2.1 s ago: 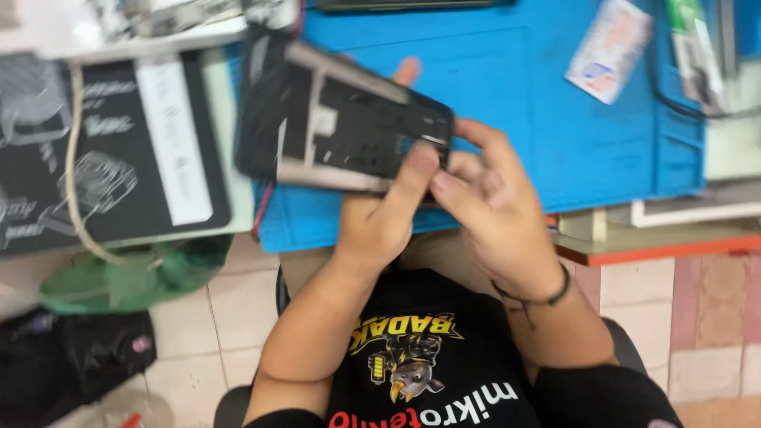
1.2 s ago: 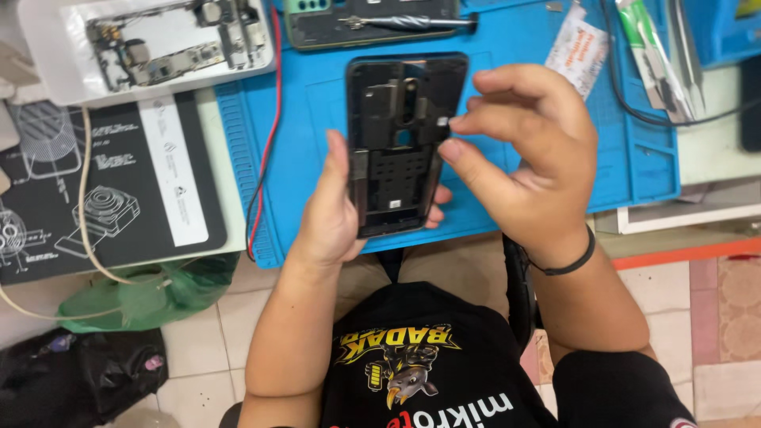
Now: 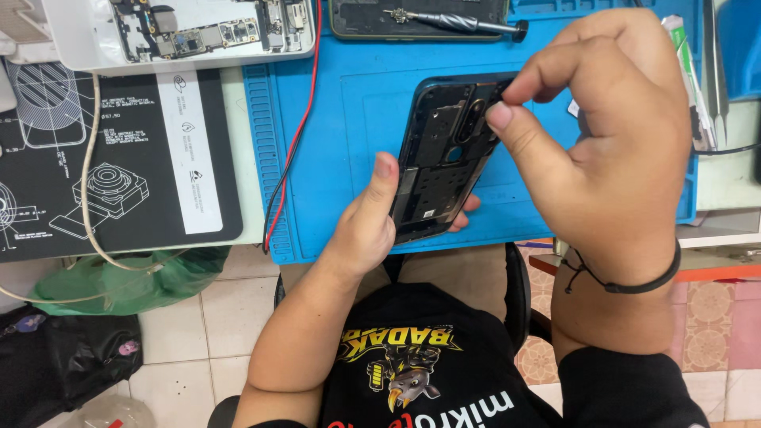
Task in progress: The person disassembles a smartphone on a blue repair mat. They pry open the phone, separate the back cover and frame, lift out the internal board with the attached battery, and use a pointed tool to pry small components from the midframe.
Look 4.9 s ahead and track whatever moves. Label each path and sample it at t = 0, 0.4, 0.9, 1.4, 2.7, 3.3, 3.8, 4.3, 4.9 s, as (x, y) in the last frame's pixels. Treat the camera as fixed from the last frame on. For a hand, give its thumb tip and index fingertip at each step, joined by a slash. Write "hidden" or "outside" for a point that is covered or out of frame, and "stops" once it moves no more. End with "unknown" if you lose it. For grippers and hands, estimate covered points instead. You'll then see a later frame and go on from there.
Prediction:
black smartphone: (449, 157) (439, 159) (399, 160) (379, 152) (405, 151) (402, 152) (399, 159) (399, 161) (409, 161)
black phone midframe with blue rim: (449, 157) (439, 159) (399, 160) (379, 152) (405, 151) (402, 152) (399, 159) (399, 161) (409, 161)
curved tweezers: (696, 95) (696, 95) (696, 95) (682, 96) (529, 184) (525, 182) (526, 171) (528, 171) (551, 164)
left hand: (376, 152)/(463, 162) (368, 153)/(460, 170) (405, 166)/(408, 190) (406, 163)/(389, 142) (447, 220)/(454, 147) (456, 221)/(454, 166) (476, 172)/(473, 146) (482, 175)/(475, 149) (447, 134)/(439, 119)
right hand: (515, 127)/(535, 113) (524, 124)/(548, 121) (667, 121)/(698, 95) (675, 121)/(696, 90) (523, 187)/(520, 172) (505, 185)/(517, 168) (511, 177)/(519, 167) (515, 174)/(523, 164) (534, 164)/(544, 155)

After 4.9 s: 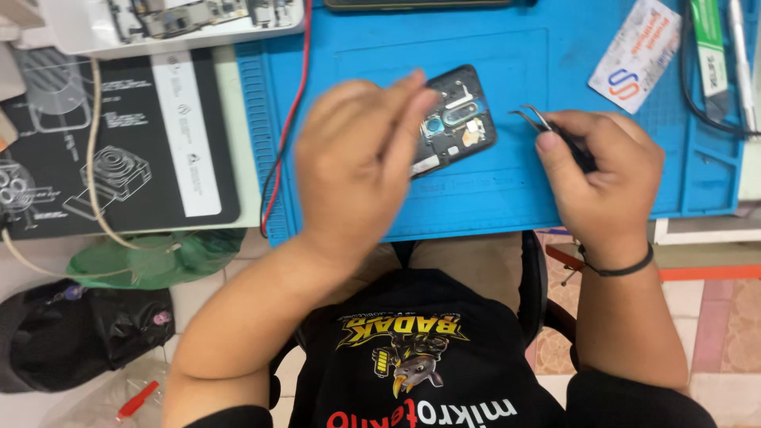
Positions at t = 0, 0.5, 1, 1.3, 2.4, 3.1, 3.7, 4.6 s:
black smartphone: (434, 125) (434, 125) (434, 125) (414, 124) (445, 103) (439, 110) (441, 109) (428, 108)
black phone midframe with blue rim: (434, 125) (434, 125) (434, 125) (414, 124) (445, 103) (439, 110) (441, 109) (428, 108)
curved tweezers: (559, 133) (560, 136) (583, 116) (550, 114) stops
left hand: (427, 95)/(418, 78) outside unknown
right hand: (543, 134)/(555, 124) (543, 133)/(555, 126) (570, 128)/(584, 109) (516, 141)/(517, 125) (491, 107)/(514, 97) (496, 102)/(513, 89) (506, 80)/(544, 63) (478, 89)/(528, 30)

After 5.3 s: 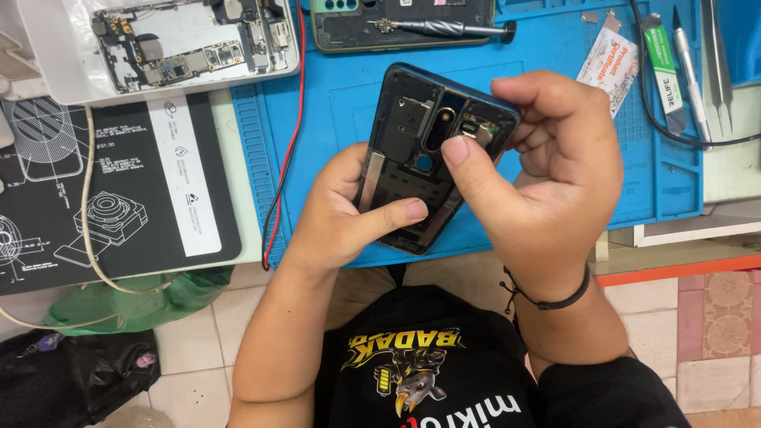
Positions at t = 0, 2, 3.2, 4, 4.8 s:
black smartphone: (430, 157) (442, 148) (420, 173) (373, 144) (376, 145)
left hand: (418, 208)/(409, 158) (424, 201)/(416, 148) (397, 197)/(404, 153) (398, 188)/(371, 127) (402, 177)/(370, 126)
right hand: (455, 143)/(514, 95) (683, 341)/outside (474, 247)/(450, 232) (440, 237)/(439, 211) (440, 244)/(438, 204)

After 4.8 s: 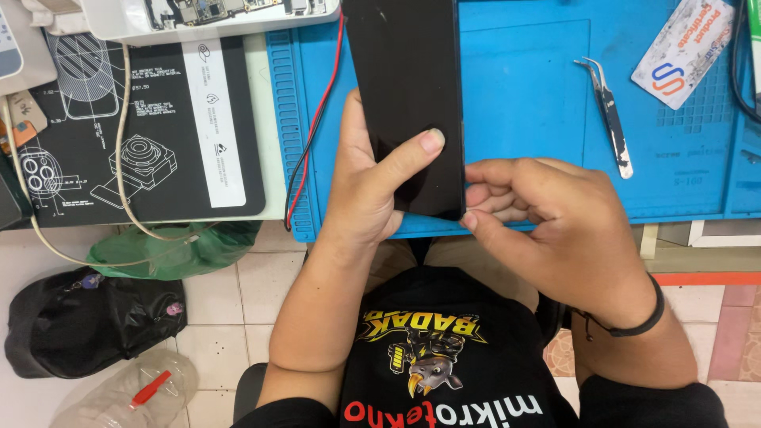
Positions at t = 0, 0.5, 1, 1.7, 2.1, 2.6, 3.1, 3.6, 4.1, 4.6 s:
black smartphone: (410, 101) (426, 105) (448, 108) (458, 111) (471, 120) (465, 121) (468, 131) (476, 101) (487, 112) (495, 135)
left hand: (435, 139)/(406, 81) (448, 155)/(417, 90) (459, 170)/(432, 107) (464, 176)/(440, 105) (469, 187)/(450, 119) (465, 182)/(451, 105) (459, 190)/(458, 108) (480, 164)/(452, 57) (493, 180)/(472, 29) (484, 193)/(517, 64)
right hand: (469, 217)/(472, 173) (476, 211)/(476, 175) (492, 196)/(493, 144) (506, 172)/(507, 123) (530, 171)/(521, 137) (526, 143)/(519, 99) (546, 111)/(535, 6) (552, 112)/(569, 32) (556, 158)/(574, 117) (574, 195)/(556, 129)

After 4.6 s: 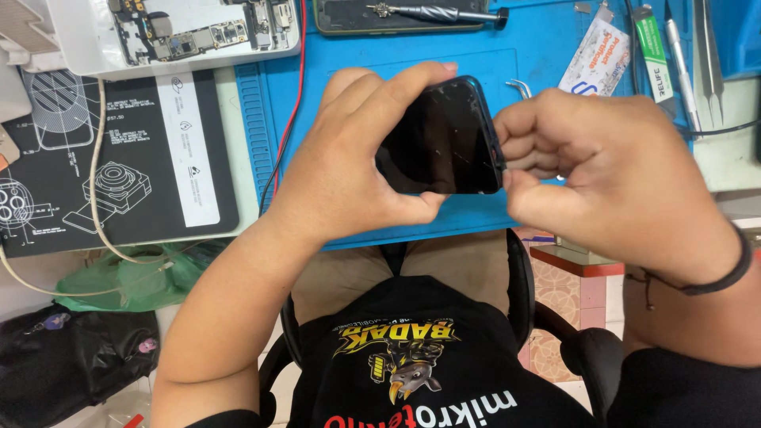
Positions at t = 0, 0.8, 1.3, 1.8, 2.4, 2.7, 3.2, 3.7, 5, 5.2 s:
black smartphone: (438, 140) (393, 119) (384, 119) (393, 105) (408, 99) (408, 104) (421, 118) (424, 121) (431, 105) (428, 116)
left hand: (435, 193)/(445, 79) (405, 134)/(385, 96) (425, 135)/(382, 98) (445, 151)/(354, 54) (427, 124)/(381, 46) (428, 128)/(389, 48) (434, 140)/(407, 60) (436, 153)/(410, 61) (442, 168)/(409, 44) (429, 174)/(415, 60)
right hand: (509, 189)/(488, 133) (477, 202)/(493, 161) (471, 215)/(462, 179) (450, 211)/(445, 166) (442, 181)/(446, 152) (441, 174)/(450, 149) (449, 160)/(463, 147) (462, 163)/(492, 50) (513, 126)/(506, 93) (508, 140)/(497, 111)

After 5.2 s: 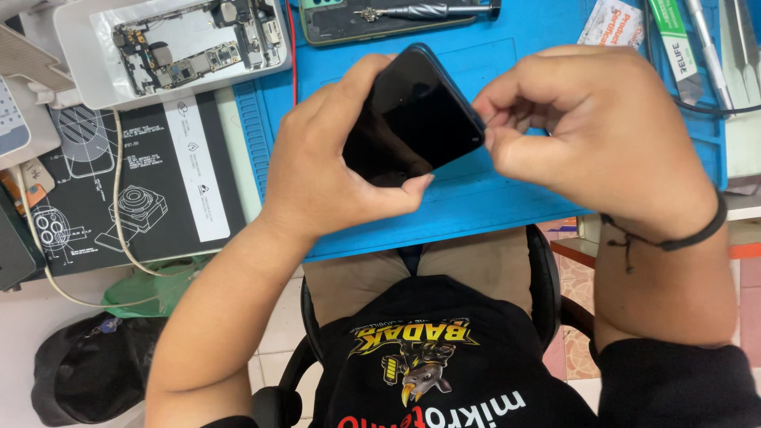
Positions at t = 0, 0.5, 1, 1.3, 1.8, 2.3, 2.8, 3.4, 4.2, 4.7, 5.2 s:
black smartphone: (410, 121) (419, 141) (438, 155) (436, 119) (453, 108) (459, 139) (454, 135) (472, 146) (484, 143) (520, 157) (511, 158)
black phone midframe with blue rim: hidden hidden hidden hidden hidden (452, 139) (442, 136) (432, 137) (462, 146) (505, 156) (437, 155)
left hand: (419, 178)/(388, 67) (407, 181)/(410, 87) (404, 166)/(409, 113) (411, 154)/(403, 90) (438, 121)/(414, 82) (431, 244)/(440, 165) (430, 244)/(424, 168) (440, 233)/(422, 159) (480, 267)/(446, 164) (534, 276)/(475, 187) (457, 267)/(425, 167)
right hand: (494, 140)/(481, 110) (500, 166)/(476, 119) (497, 163)/(485, 137) (499, 129)/(503, 73) (430, 189)/(489, 83) (440, 207)/(472, 83) (435, 215)/(473, 83) (456, 213)/(446, 122) (469, 213)/(445, 130) (531, 209)/(462, 116) (559, 173)/(491, 122)

